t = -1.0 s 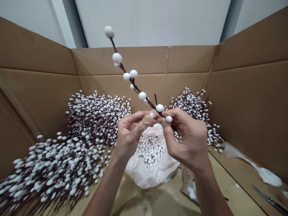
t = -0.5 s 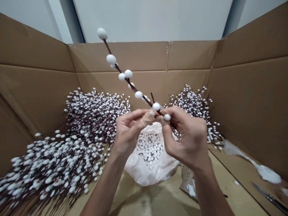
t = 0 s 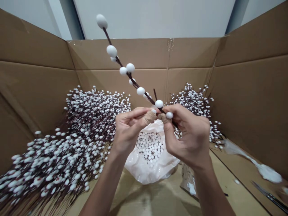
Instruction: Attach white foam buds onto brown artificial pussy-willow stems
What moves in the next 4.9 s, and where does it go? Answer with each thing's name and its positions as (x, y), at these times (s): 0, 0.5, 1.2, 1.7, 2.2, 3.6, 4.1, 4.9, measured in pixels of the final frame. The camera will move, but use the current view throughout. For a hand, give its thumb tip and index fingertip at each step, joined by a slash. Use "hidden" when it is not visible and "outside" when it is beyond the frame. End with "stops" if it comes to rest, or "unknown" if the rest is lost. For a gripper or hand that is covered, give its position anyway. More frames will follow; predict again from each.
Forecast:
brown pussy-willow stem with white buds: (140, 91) (142, 90) (142, 89) (144, 86) (142, 88) (177, 89) (163, 93) (163, 92)
white foam bud: (102, 22) (105, 22) (107, 22) (120, 25) (115, 35) (183, 45) (162, 50) (170, 47)
left hand: (153, 116)/(155, 110) (154, 115)/(155, 110) (156, 116)/(156, 110) (154, 111)/(153, 109) (152, 110)/(152, 108) (172, 138)/(163, 136) (172, 133)/(170, 137) (167, 131)/(165, 138)
right hand: (166, 123)/(161, 120) (166, 122)/(161, 119) (166, 121)/(160, 117) (159, 115)/(156, 114) (159, 116)/(156, 115) (174, 103)/(174, 100) (163, 111)/(163, 103) (174, 103)/(168, 99)

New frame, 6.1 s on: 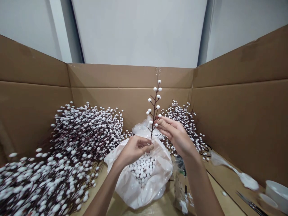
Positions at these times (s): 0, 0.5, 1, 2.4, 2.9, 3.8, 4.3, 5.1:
brown pussy-willow stem with white buds: (154, 112) (155, 112) (155, 112) (169, 133) (181, 160) (115, 203) outside outside
white foam bud: (159, 82) (161, 81) (162, 82) (192, 110) (185, 121) (172, 147) (155, 180) (158, 192)
left hand: (156, 146)/(153, 153) (154, 147)/(151, 155) (154, 146)/(147, 154) (150, 163)/(148, 167) (134, 189)/(143, 173) (153, 171)/(156, 170) (157, 192)/outside (153, 194)/outside
right hand: (160, 121)/(156, 119) (153, 129)/(154, 119) (154, 129)/(155, 118) (197, 109)/(190, 105) (186, 117)/(182, 119) (141, 155)/(146, 157) (151, 177)/(160, 179) (157, 182)/(168, 184)

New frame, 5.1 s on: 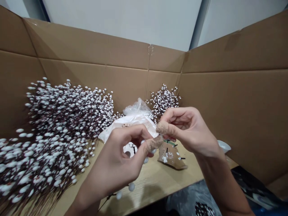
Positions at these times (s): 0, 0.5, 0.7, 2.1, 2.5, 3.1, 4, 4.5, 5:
brown pussy-willow stem with white buds: (130, 165) (136, 161) (137, 164) (131, 169) (139, 168) (149, 166) (133, 131) (138, 119) (143, 117)
white foam bud: (157, 135) (158, 139) hidden (192, 125) hidden hidden hidden hidden hidden
left hand: (151, 142)/(151, 155) (151, 145)/(151, 159) (150, 148)/(152, 162) (148, 150)/(150, 157) unknown
right hand: (156, 129)/(163, 131) (160, 138)/(159, 137) (161, 141)/(164, 139) (195, 125)/(190, 122) (214, 131)/(214, 134) (211, 131)/(215, 141) (131, 159)/(127, 166) (136, 141)/(134, 147) (138, 138)/(136, 143)

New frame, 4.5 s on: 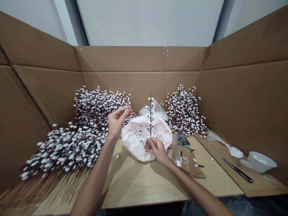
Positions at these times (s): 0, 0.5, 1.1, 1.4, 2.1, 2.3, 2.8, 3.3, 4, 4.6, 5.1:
brown pussy-willow stem with white buds: (151, 119) (156, 117) (153, 120) (146, 124) (148, 128) (150, 127) (150, 126) (150, 126) (148, 125) stops
small dark applicator stick: (201, 166) (201, 166) (201, 166) (201, 166) (201, 166) (201, 165) (200, 166) (200, 163) (173, 133) (153, 134) (154, 135)
left hand: (131, 110)/(130, 108) (146, 139)/(143, 138) (153, 151)/(155, 149) (154, 152)/(154, 152) (155, 154)/(153, 153) (156, 155)/(153, 153) (155, 156)/(154, 154) (155, 155)/(153, 155) (153, 155)/(153, 156) (152, 153)/(152, 153) (152, 153)/(152, 153)
right hand: (148, 139)/(146, 145) (150, 137)/(149, 142) (151, 141)/(147, 145) (148, 144)/(144, 148) (203, 164)/(203, 163) (202, 167)/(202, 167) (200, 164)/(202, 167) (200, 161)/(205, 166) (173, 133)/(174, 135) (158, 136)/(154, 137) (157, 136)/(155, 137)

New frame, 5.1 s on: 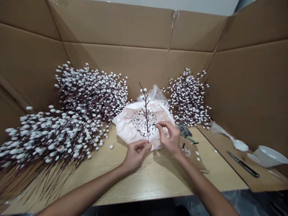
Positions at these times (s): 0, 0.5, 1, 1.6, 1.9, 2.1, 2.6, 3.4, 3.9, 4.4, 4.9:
brown pussy-willow stem with white buds: (146, 113) (146, 113) (146, 113) (147, 113) (151, 113) (152, 113) (154, 115) (150, 115) (129, 125) (137, 116) (144, 107)
small dark applicator stick: (155, 125) (157, 122) (154, 125) (163, 118) (168, 111) (165, 110) (163, 110) (162, 109) (151, 114) (154, 114) (169, 107)
left hand: (152, 145)/(151, 145) (152, 145)/(151, 145) (152, 145)/(151, 145) (152, 145)/(152, 145) (151, 146)/(153, 146) (151, 146)/(153, 146) (151, 145)/(153, 146) (149, 145)/(149, 147) (125, 162)/(127, 161) unknown
right hand: (160, 126)/(157, 127) (160, 124)/(159, 125) (159, 127)/(156, 127) (166, 121)/(166, 119) (170, 113)/(170, 113) (168, 111)/(166, 111) (167, 111)/(165, 112) (163, 110)/(163, 112) (153, 113)/(153, 115) (157, 114)/(156, 113) (170, 109)/(168, 108)

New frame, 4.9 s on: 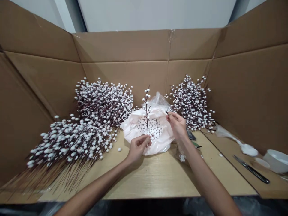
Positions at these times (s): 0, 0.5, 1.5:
small dark applicator stick: (167, 113) (180, 117) (205, 162)
left hand: (152, 137)/(151, 138) (150, 141)/(150, 141) (153, 144)/(151, 142)
right hand: (169, 114)/(168, 113) (181, 118)/(181, 117) (208, 161)/(207, 163)

